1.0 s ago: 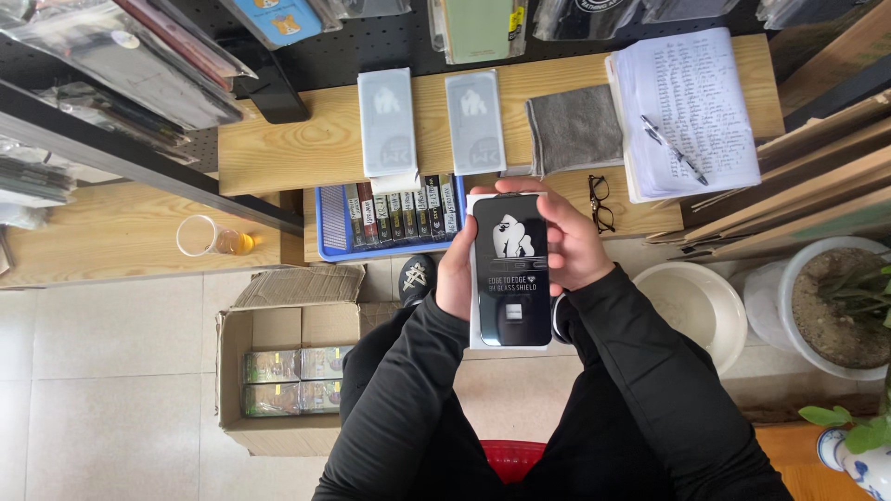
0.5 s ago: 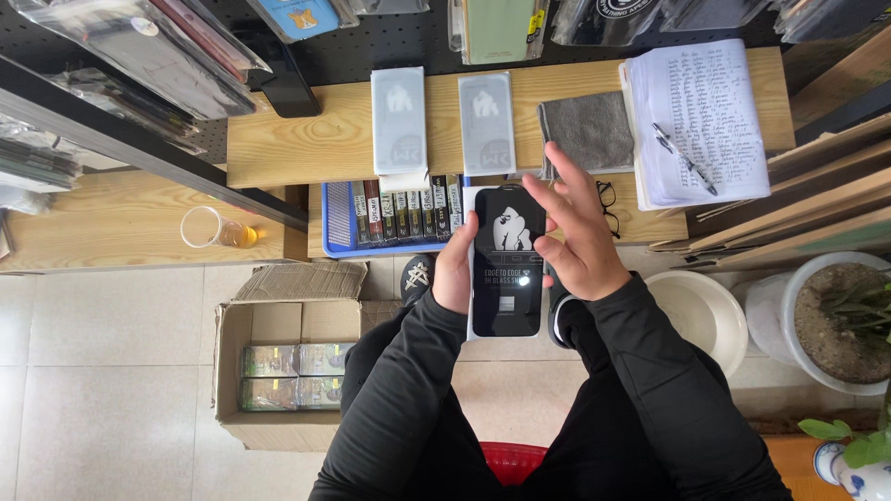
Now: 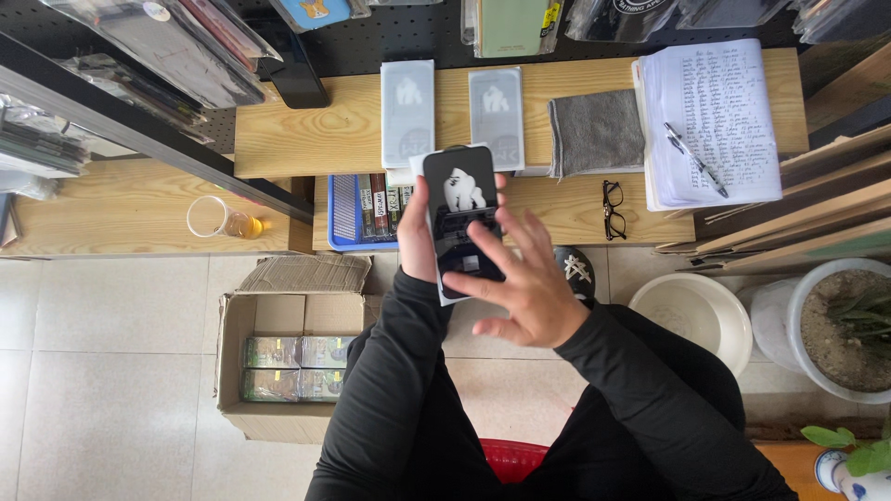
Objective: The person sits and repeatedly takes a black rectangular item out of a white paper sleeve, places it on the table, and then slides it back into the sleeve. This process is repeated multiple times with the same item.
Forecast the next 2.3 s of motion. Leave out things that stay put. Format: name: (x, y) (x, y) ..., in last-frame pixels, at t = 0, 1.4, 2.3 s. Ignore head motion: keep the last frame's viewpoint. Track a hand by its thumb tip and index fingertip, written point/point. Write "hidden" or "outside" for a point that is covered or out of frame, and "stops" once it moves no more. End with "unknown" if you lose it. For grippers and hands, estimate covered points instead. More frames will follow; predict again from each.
black screen protector with gorilla print: (464, 220) (510, 259) (467, 217)
white paper sleeve: (430, 234) (475, 251) (431, 221)
left hand: (413, 173)/(483, 164) (494, 207)/(529, 208) (424, 152)/(498, 164)
right hand: (475, 334)/(442, 283) (542, 261)/(508, 209) (462, 345)/(429, 298)

